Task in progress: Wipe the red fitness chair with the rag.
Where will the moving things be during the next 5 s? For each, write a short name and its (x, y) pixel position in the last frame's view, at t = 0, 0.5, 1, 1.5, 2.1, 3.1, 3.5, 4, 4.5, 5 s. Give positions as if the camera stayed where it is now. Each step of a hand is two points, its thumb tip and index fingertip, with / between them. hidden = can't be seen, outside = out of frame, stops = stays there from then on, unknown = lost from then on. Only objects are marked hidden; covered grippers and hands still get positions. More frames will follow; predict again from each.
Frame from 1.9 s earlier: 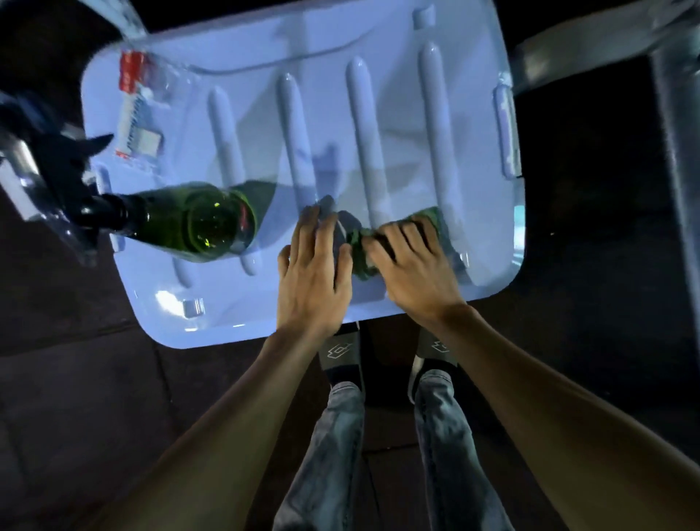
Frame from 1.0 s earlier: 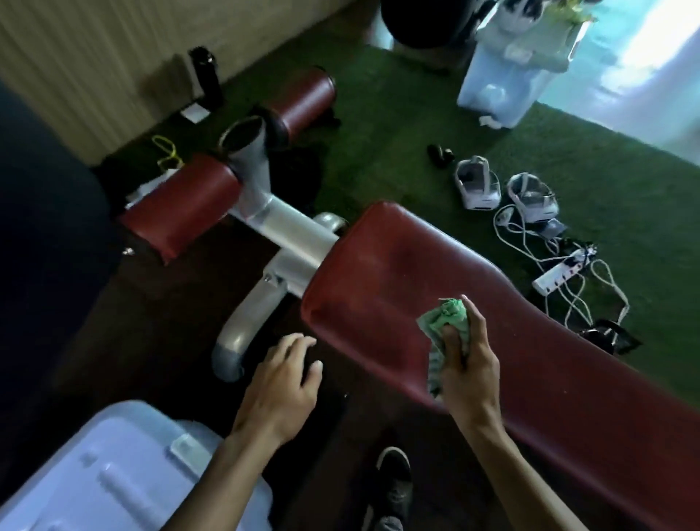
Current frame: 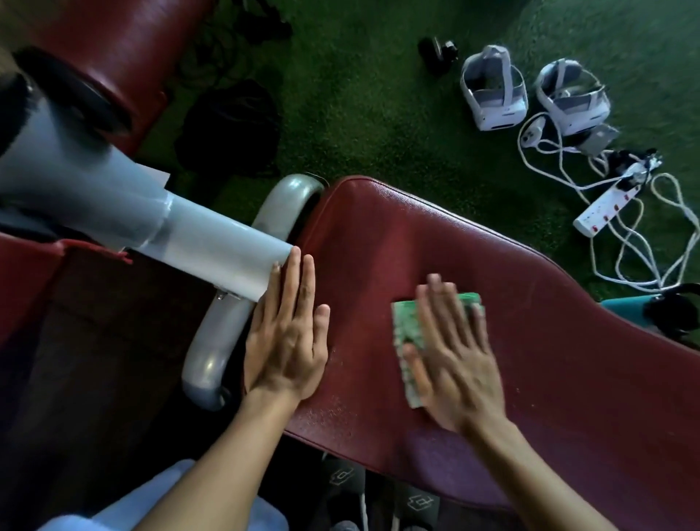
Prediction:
green rag: (435, 345) (442, 360) (436, 373) (428, 392) (578, 423) (594, 418) (429, 403) (517, 401) (638, 427) (699, 452)
left hand: (321, 308)/(302, 260) (320, 307)/(302, 260) (320, 307)/(303, 260) (320, 306)/(301, 259) (435, 324)/(431, 270) (449, 327)/(449, 276) (376, 331)/(373, 281) (467, 337)/(466, 286) (562, 366)/(570, 313) (635, 391)/(634, 337)
right hand: (417, 333)/(440, 282) (420, 356)/(437, 303) (424, 360)/(444, 307) (407, 394)/(418, 337) (556, 404)/(592, 367) (567, 399)/(597, 356) (404, 404)/(418, 350) (511, 400)/(535, 356) (616, 411)/(650, 375) (678, 450)/outside

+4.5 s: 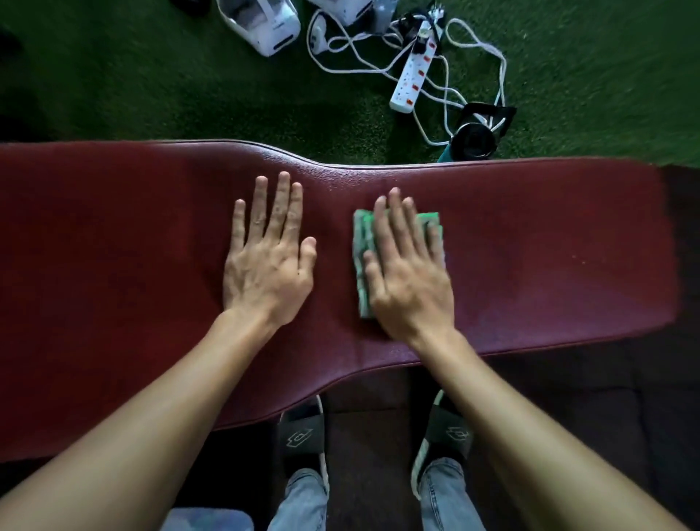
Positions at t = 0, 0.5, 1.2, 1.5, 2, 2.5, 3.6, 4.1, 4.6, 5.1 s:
green rag: (397, 261) (461, 254) (630, 251) (569, 266) (554, 264) (474, 266) (476, 290) (450, 304) (586, 279) (597, 252)
left hand: (306, 241)/(287, 186) (385, 229)/(360, 178) (481, 227)/(463, 178) (481, 228)/(463, 178) (481, 226)/(464, 177) (401, 227)/(384, 178) (363, 230)/(357, 181) (367, 229)/(356, 181) (518, 226)/(503, 179) (533, 219)/(525, 169)
right hand: (374, 257)/(388, 207) (446, 262)/(457, 214) (623, 240)/(655, 212) (565, 265)/(577, 221) (533, 259)/(547, 212) (461, 263)/(470, 213) (452, 287)/(458, 237) (442, 302)/(447, 253) (564, 268)/(581, 226) (583, 247)/(600, 200)

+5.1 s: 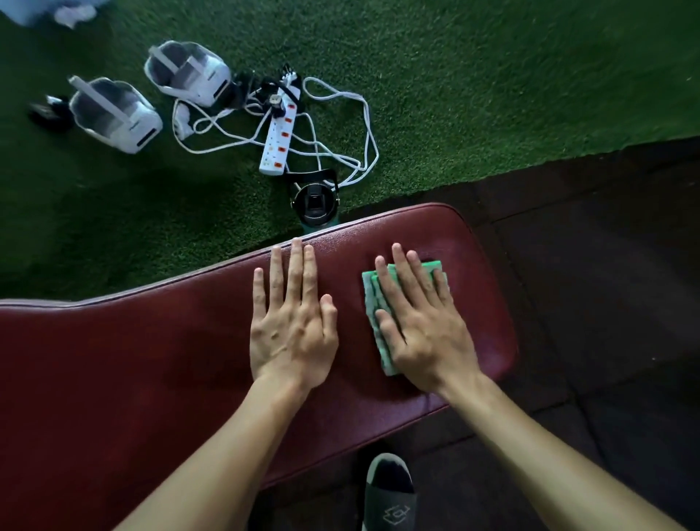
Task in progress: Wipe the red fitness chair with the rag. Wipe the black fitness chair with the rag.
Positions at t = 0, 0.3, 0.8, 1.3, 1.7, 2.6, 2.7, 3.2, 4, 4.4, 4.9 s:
green rag: (405, 313) (446, 271) (427, 272) (389, 318) (393, 366) hidden hidden hidden hidden hidden outside
left hand: (322, 298)/(301, 247) (321, 298)/(301, 246) (322, 298)/(302, 247) (301, 334)/(275, 286) (278, 380)/(260, 321) unknown
right hand: (390, 310)/(394, 257) (424, 265)/(445, 221) (397, 274)/(411, 226) (364, 312)/(378, 259) (399, 374)/(369, 324) unknown

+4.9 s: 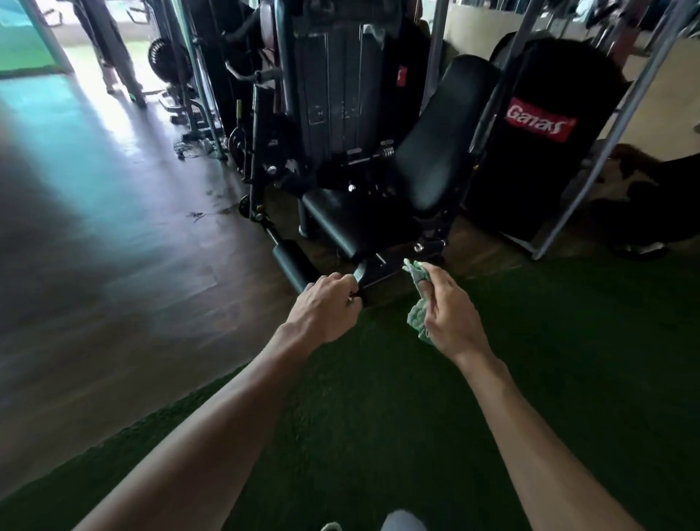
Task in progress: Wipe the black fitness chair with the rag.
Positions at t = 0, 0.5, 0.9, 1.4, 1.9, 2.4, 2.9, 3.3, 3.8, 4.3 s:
green rag: (420, 301) (394, 190) (370, 181) (354, 205) (357, 211) (346, 211) (339, 213) (341, 225) (348, 224) (334, 215)
left hand: (359, 295)/(357, 288) (350, 190)/(349, 192) (338, 185)/(336, 186) (341, 201)/(334, 197) (361, 207)/(349, 200) (348, 209)/(332, 204) (340, 211)/(323, 214) (337, 216)/(323, 225) (346, 216)/(330, 224) (331, 213)/(319, 216)
right hand: (424, 281)/(418, 262) (392, 176)/(390, 172) (368, 171)/(364, 169) (348, 200)/(344, 197) (365, 205)/(360, 203) (365, 202)/(360, 202) (363, 204)/(359, 204) (356, 206)/(351, 206) (351, 202)/(343, 199) (332, 208)/(326, 201)

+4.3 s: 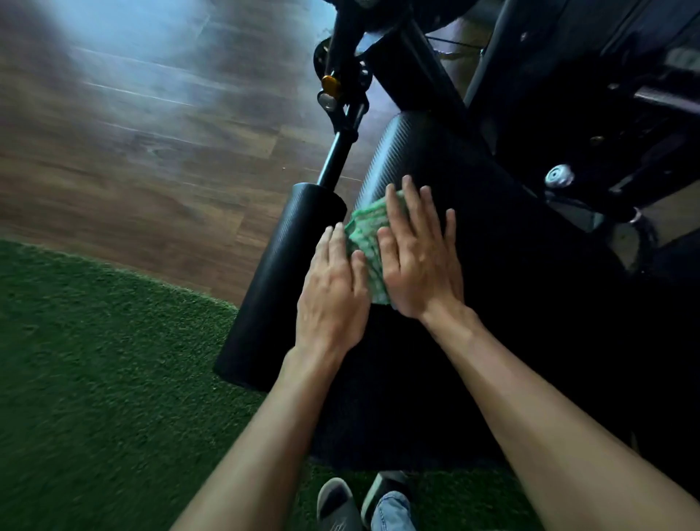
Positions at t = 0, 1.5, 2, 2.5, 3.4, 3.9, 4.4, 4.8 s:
green rag: (383, 246) (518, 256) (499, 295) (547, 378) (555, 314) (594, 282) (585, 265) (523, 339)
left hand: (358, 247)/(339, 219) (505, 193)/(518, 162) (511, 209)/(530, 182) (519, 213)/(542, 188) (559, 242)/(590, 222) (558, 242)/(592, 222) (561, 242)/(592, 222) (562, 243)/(592, 229)
right hand: (392, 228)/(403, 187) (517, 238)/(553, 229) (495, 272)/(537, 263) (544, 355)/(585, 365) (559, 281)/(601, 288) (602, 264)/(638, 281) (593, 251)/(627, 256) (521, 310)/(567, 327)

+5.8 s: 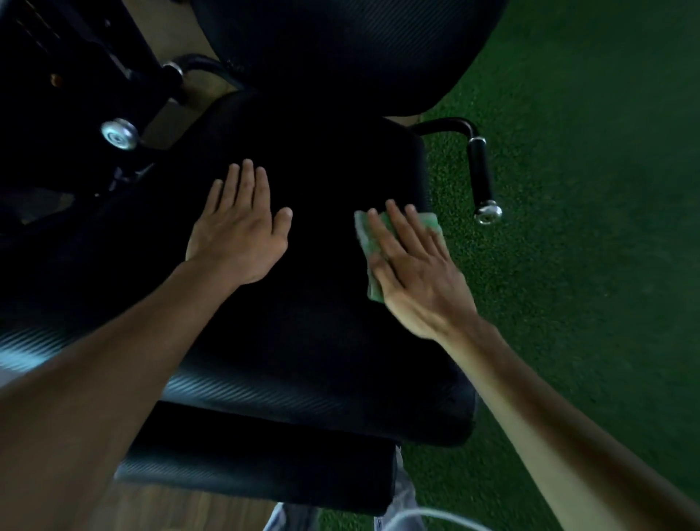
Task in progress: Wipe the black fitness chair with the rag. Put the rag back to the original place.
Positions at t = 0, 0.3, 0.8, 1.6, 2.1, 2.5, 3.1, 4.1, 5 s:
green rag: (399, 254) (397, 284) (385, 253) (373, 247) (392, 247) (307, 305) (223, 321) (240, 280) (544, 316)
left hand: (283, 206)/(256, 165) (283, 207)/(254, 165) (284, 202)/(255, 160) (280, 198)/(254, 158) (232, 217)/(202, 180) (166, 237)/(137, 200) (86, 262)/(79, 220) (98, 256)/(85, 207) (368, 290)/(353, 232)
right hand: (373, 265)/(367, 218) (386, 284)/(368, 239) (375, 239)/(356, 200) (361, 234)/(341, 195) (377, 244)/(363, 203) (291, 316)/(259, 267) (208, 332)/(170, 286) (196, 300)/(204, 234) (583, 301)/(545, 294)

